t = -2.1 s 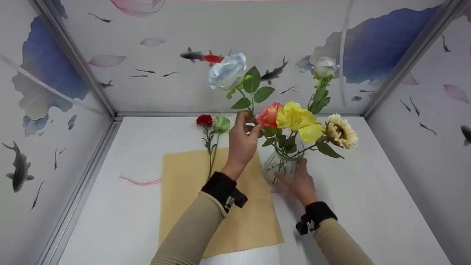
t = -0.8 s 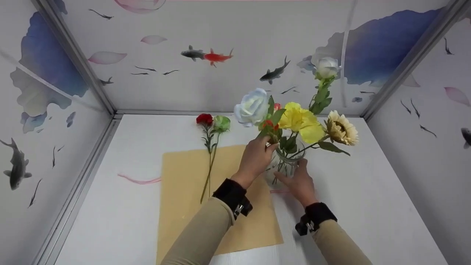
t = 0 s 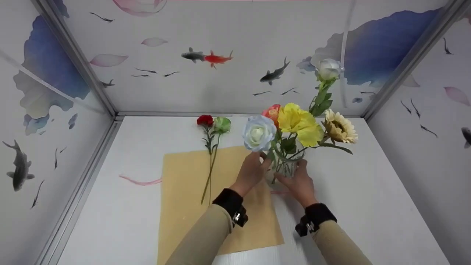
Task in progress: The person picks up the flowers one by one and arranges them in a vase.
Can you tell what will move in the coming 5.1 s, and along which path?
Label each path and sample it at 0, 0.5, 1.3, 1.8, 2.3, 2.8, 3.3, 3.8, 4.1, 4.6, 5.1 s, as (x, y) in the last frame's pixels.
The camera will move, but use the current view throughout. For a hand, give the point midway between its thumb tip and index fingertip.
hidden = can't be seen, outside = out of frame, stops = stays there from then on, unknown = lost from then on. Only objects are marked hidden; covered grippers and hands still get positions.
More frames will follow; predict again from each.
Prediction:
pale blue rose: (259, 133) (246, 118) stops
red carnation: (205, 121) (205, 121) (205, 121) (205, 121) (204, 122) (194, 126) (182, 134) (186, 131) (182, 127) (176, 108) (172, 98)
left hand: (274, 155) (253, 166) (227, 167) (219, 166) (219, 166) (215, 168) (208, 171) (206, 173) (205, 167) (213, 155) (224, 149)

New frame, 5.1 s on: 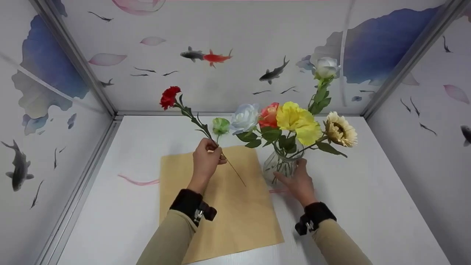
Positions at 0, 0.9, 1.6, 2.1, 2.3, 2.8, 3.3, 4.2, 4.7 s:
red carnation: (171, 98) (173, 92) (167, 99) (162, 103) (164, 105) (171, 109) (196, 105) (226, 123) (224, 139)
left hand: (223, 148) (240, 144) (251, 140) (255, 135) (255, 135) (257, 135) (264, 138) (275, 149) (282, 153)

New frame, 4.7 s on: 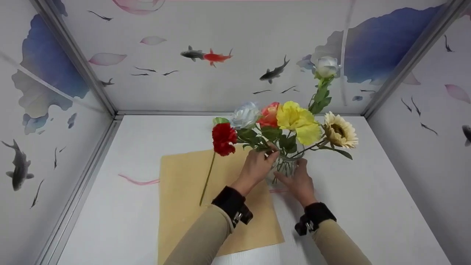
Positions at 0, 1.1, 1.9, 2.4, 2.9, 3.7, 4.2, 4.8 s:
red carnation: (224, 138) (234, 137) (236, 144) (236, 149) (251, 153) (252, 149) stops

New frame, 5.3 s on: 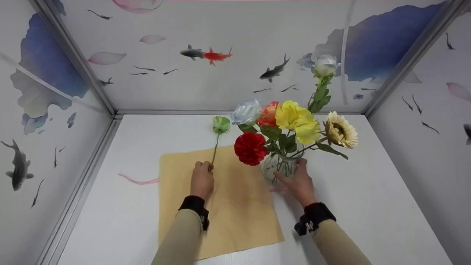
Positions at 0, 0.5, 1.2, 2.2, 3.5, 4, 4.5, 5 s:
green rose: (221, 124) (218, 124) (215, 124) (205, 123) (180, 83) (164, 145) (161, 166) (163, 176)
left hand: (216, 169) (215, 167) (214, 168) (212, 167) (230, 145) (243, 161) (256, 162) (252, 149)

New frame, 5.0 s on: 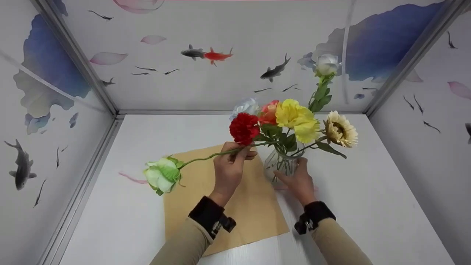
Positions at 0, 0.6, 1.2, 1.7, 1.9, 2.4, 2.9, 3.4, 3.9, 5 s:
green rose: (163, 175) (186, 168) (184, 139) (198, 133) (206, 137) (218, 131) (223, 136) (222, 146) (225, 148) (246, 133)
left hand: (253, 148) (260, 142) (262, 137) (268, 138) (271, 138) (277, 141) (275, 144) (267, 143) (257, 141) (270, 141)

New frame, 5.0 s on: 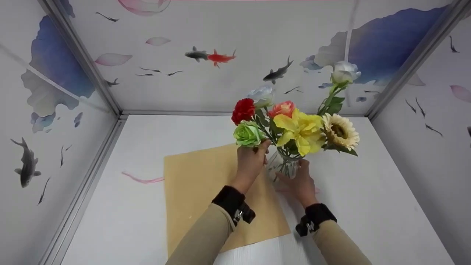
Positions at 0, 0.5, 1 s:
green rose: (249, 134) (247, 135) (259, 133)

